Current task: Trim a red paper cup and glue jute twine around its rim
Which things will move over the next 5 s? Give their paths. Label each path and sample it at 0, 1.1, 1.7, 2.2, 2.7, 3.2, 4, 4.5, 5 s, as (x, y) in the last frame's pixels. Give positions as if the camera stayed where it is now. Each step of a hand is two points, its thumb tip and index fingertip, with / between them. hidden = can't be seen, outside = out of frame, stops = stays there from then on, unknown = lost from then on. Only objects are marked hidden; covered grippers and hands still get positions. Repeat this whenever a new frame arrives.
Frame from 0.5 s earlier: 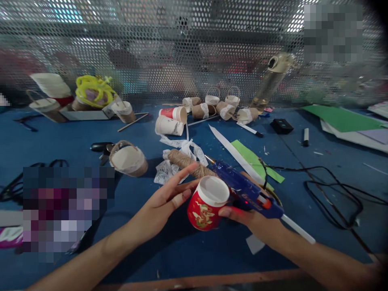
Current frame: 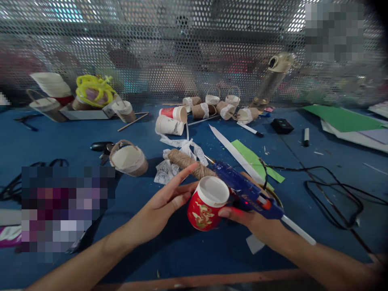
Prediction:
red paper cup: (207, 204) (202, 202) (185, 193) (185, 190) (185, 188) (182, 186) (182, 185) (183, 185) (185, 184)
blue hot glue gun: (247, 191) (247, 198) (251, 204) (254, 209) (253, 218) stops
strand of jute twine: hidden (219, 228) (205, 213) (205, 208) (204, 206) hidden hidden (197, 209) (195, 212)
left hand: (190, 192)/(196, 165) (203, 218)/(205, 180) (193, 202)/(192, 161) (183, 190)/(187, 160) (192, 195)/(188, 163) (193, 199)/(182, 162) (192, 197)/(181, 162) (193, 197)/(183, 164) (191, 194)/(183, 161)

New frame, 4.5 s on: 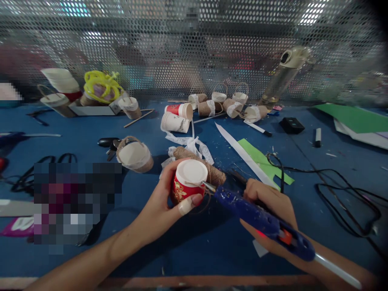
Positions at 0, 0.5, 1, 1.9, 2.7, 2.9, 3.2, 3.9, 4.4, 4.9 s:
red paper cup: (189, 183) (192, 182) (190, 182) (190, 182) (191, 183) (191, 183) (190, 183) (195, 180) stops
blue hot glue gun: (261, 220) (262, 217) (262, 218) (263, 220) (265, 219) (265, 219) (266, 216) (255, 230) (257, 215) (266, 187)
strand of jute twine: (203, 208) (202, 211) (199, 214) (193, 216) (186, 218) (185, 218) (182, 216) (200, 209) (209, 203) (220, 188)
left hand: (199, 195)/(190, 162) (197, 192)/(189, 159) (199, 195)/(191, 161) (198, 196)/(190, 162) (197, 197)/(192, 161) (197, 195)/(190, 163) (197, 193)/(191, 161) (209, 192)/(195, 162) (209, 188)/(194, 159) (207, 188)/(194, 161)
right hand: (237, 208)/(256, 214) (242, 207)/(262, 211) (243, 208)/(259, 212) (240, 207)/(234, 195) (238, 204)/(263, 216) (240, 204)/(265, 215) (244, 205)/(262, 211) (213, 236)/(224, 221) (218, 237)/(220, 209) (228, 189)/(230, 190)

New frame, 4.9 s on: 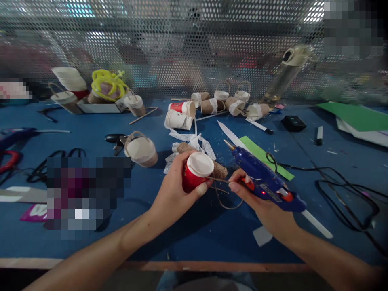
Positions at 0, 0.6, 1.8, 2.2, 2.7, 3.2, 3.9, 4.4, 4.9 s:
red paper cup: (198, 172) (200, 178) (206, 189) (208, 192) (208, 193) (210, 196) (207, 185) (196, 181) (194, 176)
blue hot glue gun: (266, 179) (265, 179) (266, 180) (266, 181) (264, 181) (263, 181) (265, 189) (268, 211) (265, 211)
strand of jute twine: (222, 181) (223, 183) (228, 191) (229, 192) (230, 193) (230, 190) (230, 207) (216, 198) (212, 197)
left hand: (209, 181)/(197, 155) (215, 187)/(205, 161) (217, 199)/(213, 173) (217, 204)/(215, 175) (215, 203)/(215, 176) (217, 203)/(217, 177) (217, 200)/(213, 171) (196, 186)/(197, 161) (205, 188)/(195, 160)
right hand: (230, 182)/(231, 182) (230, 182)/(232, 185) (230, 183)/(234, 184) (229, 184)/(236, 188) (229, 186)/(235, 187) (230, 183)/(236, 185) (229, 191)/(236, 190) (240, 203)/(257, 207) (242, 195)/(260, 206)

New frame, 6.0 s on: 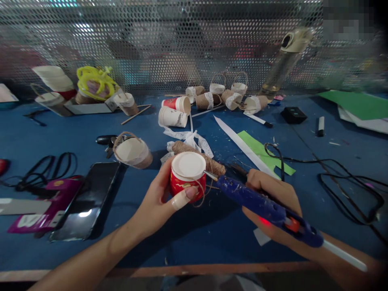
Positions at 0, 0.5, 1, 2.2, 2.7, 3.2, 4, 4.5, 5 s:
red paper cup: (188, 176) (187, 177) (188, 177) (189, 178) (193, 179) (192, 172) (195, 176) (200, 183) (202, 187)
blue hot glue gun: (266, 209) (266, 212) (268, 209) (269, 209) (273, 181) (259, 196) (261, 181) stops
strand of jute twine: (202, 199) (196, 203) (192, 205) (179, 202) (187, 202) (204, 197) (218, 188) (220, 190) (223, 191)
left hand: (197, 188)/(189, 157) (199, 191)/(188, 158) (196, 190)/(190, 158) (190, 189)/(189, 160) (198, 192)/(193, 160) (206, 182)/(192, 155) (210, 186)/(195, 159) (212, 195)/(204, 167) (211, 199)/(206, 170)
right hand: (238, 197)/(260, 205) (237, 197)/(240, 198) (239, 195)/(234, 180) (241, 192)/(255, 205) (242, 180)/(255, 190) (221, 231)/(218, 189) (224, 187)/(227, 186) (225, 188)/(230, 190) (226, 188)/(230, 189)

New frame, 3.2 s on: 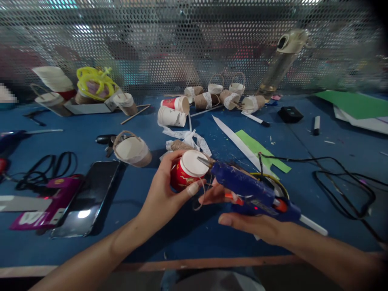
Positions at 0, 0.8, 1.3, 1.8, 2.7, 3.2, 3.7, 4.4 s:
red paper cup: (190, 170) (193, 174) (198, 181) (200, 184) (201, 186) (202, 187) (201, 186) (202, 190)
blue hot glue gun: (253, 192) (257, 178) (256, 178) (257, 178) (259, 178) (258, 178) (254, 175) (254, 175)
strand of jute twine: (202, 194) (215, 185) (217, 187) (220, 188) stops
left hand: (204, 179)/(191, 153) (208, 183)/(193, 157) (210, 192)/(202, 165) (209, 196)/(204, 168) (209, 201)/(207, 170) (208, 203)/(209, 171) (211, 202)/(207, 171) (210, 204)/(210, 176)
right hand: (218, 225)/(214, 185) (221, 184)/(224, 183) (222, 185)/(227, 187) (223, 185)/(227, 186) (224, 186)/(229, 186) (225, 187)/(229, 188) (222, 183)/(225, 187) (223, 184)/(230, 189)

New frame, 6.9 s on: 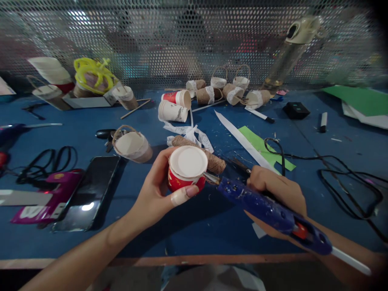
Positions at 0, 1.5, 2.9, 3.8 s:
red paper cup: (187, 171) (189, 174) (199, 176) (203, 183)
blue hot glue gun: (271, 213) (271, 203) (264, 183) (262, 175)
strand of jute twine: hidden (198, 188) (220, 183) (224, 182)
left hand: (199, 189)/(186, 152) (195, 188)/(188, 158) (212, 189)/(201, 163) (213, 196)/(205, 171)
right hand: (245, 186)/(267, 203) (244, 194)/(265, 201) (226, 184)/(232, 180) (224, 184)/(235, 176)

